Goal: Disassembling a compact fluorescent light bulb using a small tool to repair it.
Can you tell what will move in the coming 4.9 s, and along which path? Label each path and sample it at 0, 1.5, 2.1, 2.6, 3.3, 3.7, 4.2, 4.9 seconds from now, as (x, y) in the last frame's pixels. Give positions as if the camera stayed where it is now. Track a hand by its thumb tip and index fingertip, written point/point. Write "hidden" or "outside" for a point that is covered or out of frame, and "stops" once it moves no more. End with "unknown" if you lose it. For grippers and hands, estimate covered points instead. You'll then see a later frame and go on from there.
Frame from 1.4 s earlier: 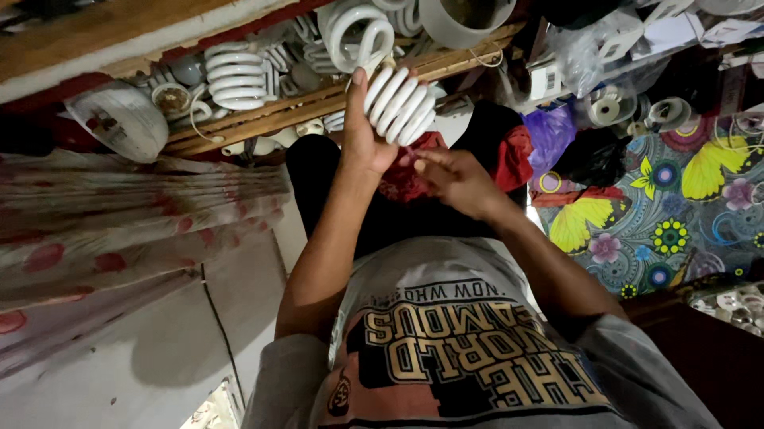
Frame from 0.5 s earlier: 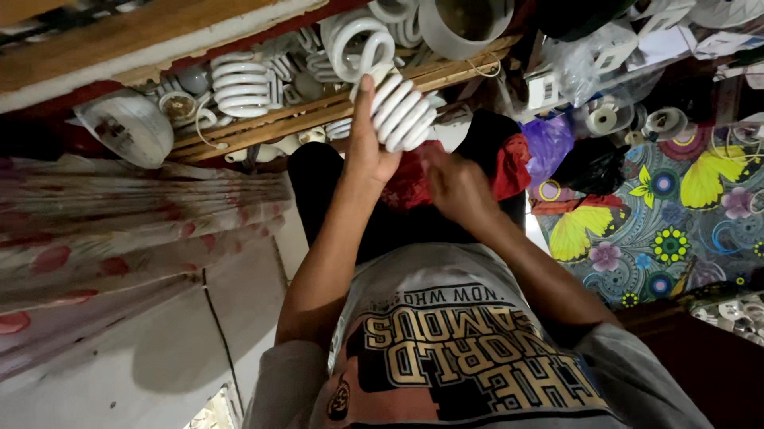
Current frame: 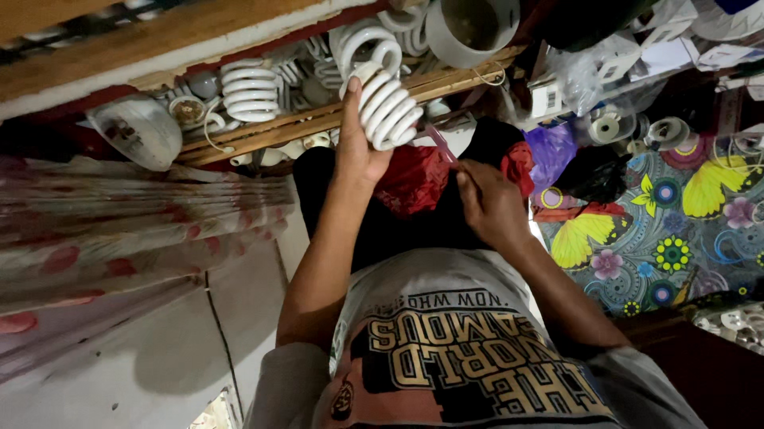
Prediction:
white spiral fluorescent bulb: (386, 108) (413, 128) (406, 120) stops
left hand: (354, 83)/(386, 77) (390, 77)/(408, 102) (377, 72)/(395, 97) (383, 75)/(395, 97) (386, 72)/(394, 107) (388, 78)/(395, 112) (385, 76)/(399, 100) (394, 79)/(395, 84)
right hand: (462, 177)/(455, 164) (437, 159)/(438, 164) (432, 151)/(424, 138) (442, 149)/(441, 131) (422, 162)/(419, 161) (425, 162)/(420, 160) (428, 160)/(430, 166) (423, 167)/(415, 166)

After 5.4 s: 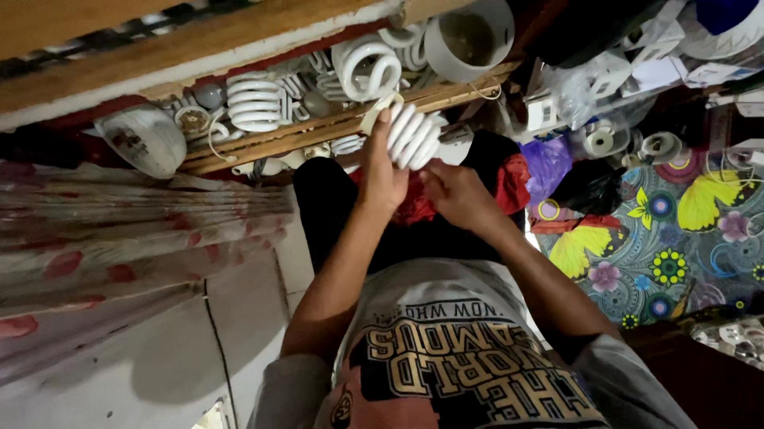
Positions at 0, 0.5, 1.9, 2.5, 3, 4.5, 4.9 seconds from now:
white spiral fluorescent bulb: (411, 133) (410, 138) (387, 126) (411, 140) (418, 140) (413, 138) (409, 139)
left hand: (391, 100)/(403, 109) (395, 105)/(400, 111) (352, 94)/(383, 101) (389, 111)/(404, 125) (400, 100)/(406, 119) (380, 89)/(392, 123) (378, 85)/(394, 116)
right hand: (428, 174)/(424, 180) (437, 173)/(433, 170) (454, 187)/(453, 175) (450, 165)/(448, 146) (443, 166)/(441, 156) (441, 166)/(437, 155) (432, 167)/(430, 156)

